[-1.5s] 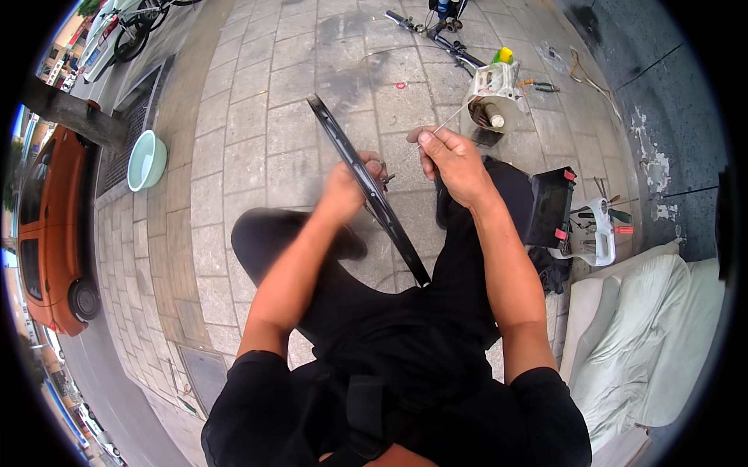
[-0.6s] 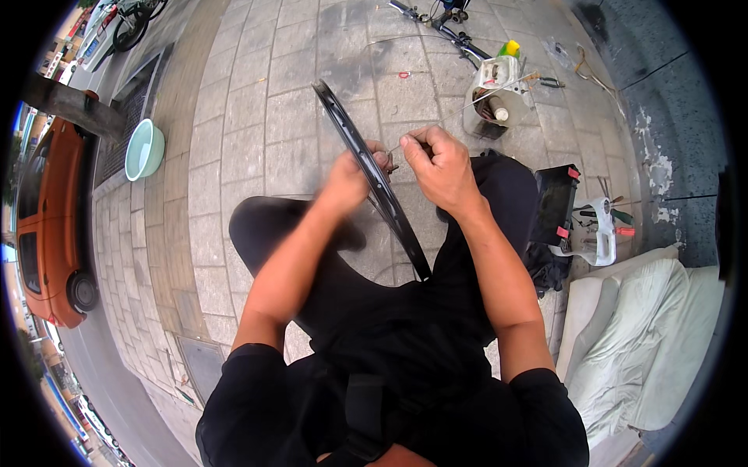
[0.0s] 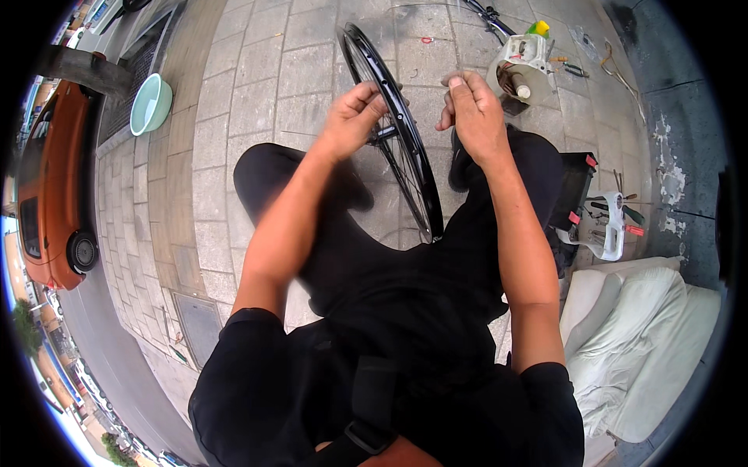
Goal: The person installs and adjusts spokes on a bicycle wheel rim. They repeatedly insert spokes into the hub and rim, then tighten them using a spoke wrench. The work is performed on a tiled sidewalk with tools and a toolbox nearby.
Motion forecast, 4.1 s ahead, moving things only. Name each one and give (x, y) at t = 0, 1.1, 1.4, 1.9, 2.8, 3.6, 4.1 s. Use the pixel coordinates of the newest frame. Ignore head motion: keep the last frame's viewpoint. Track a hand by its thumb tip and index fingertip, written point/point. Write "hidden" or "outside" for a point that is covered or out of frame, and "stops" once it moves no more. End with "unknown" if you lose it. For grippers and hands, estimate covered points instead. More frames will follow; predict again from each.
black spoked bicycle wheel: (392, 132) (364, 153) (357, 153) (369, 148) (359, 133) (351, 117) (358, 116)
long thin silver spoke: hidden (295, 160) (300, 158) (305, 149) hidden (386, 88) hidden
left hand: (384, 99)/(395, 92) (328, 126)/(330, 133) (349, 128)/(342, 131) (300, 97)/(304, 100) (303, 84)/(327, 87) (350, 113)/(362, 105) (385, 128)/(392, 120)
right hand: (455, 82)/(445, 87) (355, 225)/(372, 199) (358, 222)/(379, 199) (361, 219)/(382, 195) (390, 182)/(394, 169) (388, 143)/(397, 141) (384, 75)/(393, 81)

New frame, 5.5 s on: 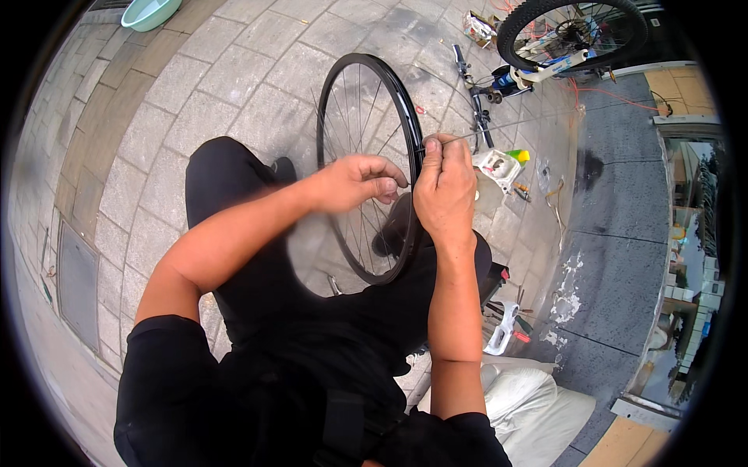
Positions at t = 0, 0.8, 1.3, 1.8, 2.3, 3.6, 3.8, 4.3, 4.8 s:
black spoked bicycle wheel: (369, 166) (367, 173) (371, 171) (371, 170) (371, 172) (375, 175) stops
long thin silver spoke: (491, 131) (504, 140) (509, 148) (511, 146) (508, 134) (514, 136) (515, 139) (521, 156) (521, 162)
left hand: (394, 186)/(404, 185) (401, 171)/(408, 165) (410, 176)/(415, 172) (412, 174)/(415, 170) (413, 173)/(419, 171) (420, 175)/(428, 166) (422, 173)/(430, 169) stops
right hand: (434, 144)/(435, 144) (439, 153)/(441, 156) (445, 156)/(445, 160) (444, 157)/(444, 159) (444, 155)/(443, 158) (448, 158)/(451, 160) (446, 160)/(449, 158) (450, 167)/(453, 170) (454, 167)/(456, 170)

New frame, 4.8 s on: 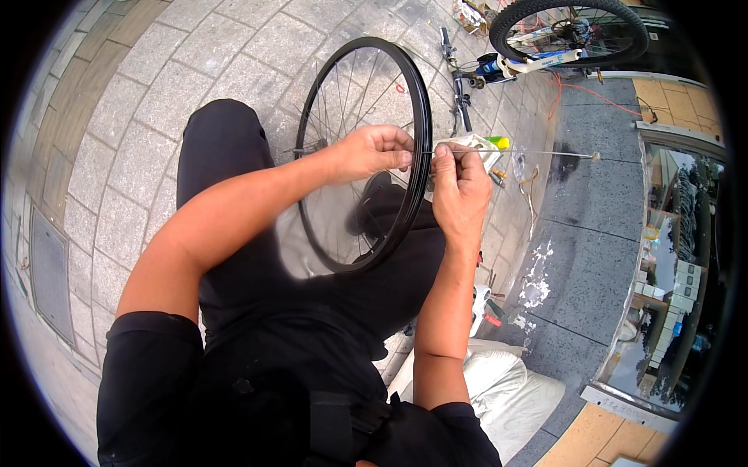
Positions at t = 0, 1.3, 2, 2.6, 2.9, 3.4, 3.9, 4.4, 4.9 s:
black spoked bicycle wheel: (362, 155) (362, 157) (364, 160) (363, 156) (364, 158) (367, 161) (373, 172) (392, 162) (401, 149)
long thin silver spoke: (512, 152) (510, 147) (499, 188) (496, 183) (496, 183) (549, 209) hidden hidden hidden
left hand: (409, 155)/(416, 155) (411, 154)/(417, 160) (411, 160)/(417, 158) (405, 152)/(409, 159) (409, 152)/(413, 154) (384, 143)/(391, 139) (371, 138)/(356, 132) (405, 139)/(380, 145) (409, 140)/(385, 150)
right hand: (443, 150)/(444, 153) (450, 148)/(452, 157) (457, 156)/(458, 152) (444, 151)/(448, 149) (443, 152)/(446, 149) (517, 194)/(512, 180) (431, 260)/(425, 260) (389, 260)/(389, 265) (387, 256)/(386, 264)

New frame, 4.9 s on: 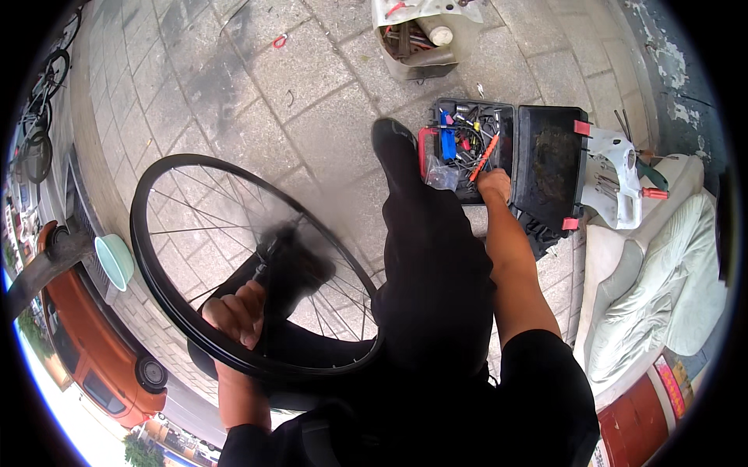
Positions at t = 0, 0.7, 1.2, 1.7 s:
black spoked bicycle wheel: (259, 262) (268, 312) (257, 323) (255, 325)
long thin silver spoke: hidden (201, 290) (225, 311) (261, 338)
left hand: (220, 329)/(235, 339) (250, 289)/(265, 292) (233, 298)/(248, 305) (233, 307)/(246, 306)
right hand: (485, 171)/(494, 175) (261, 313)/(261, 284) (257, 333)/(243, 326) (242, 355)/(240, 331)

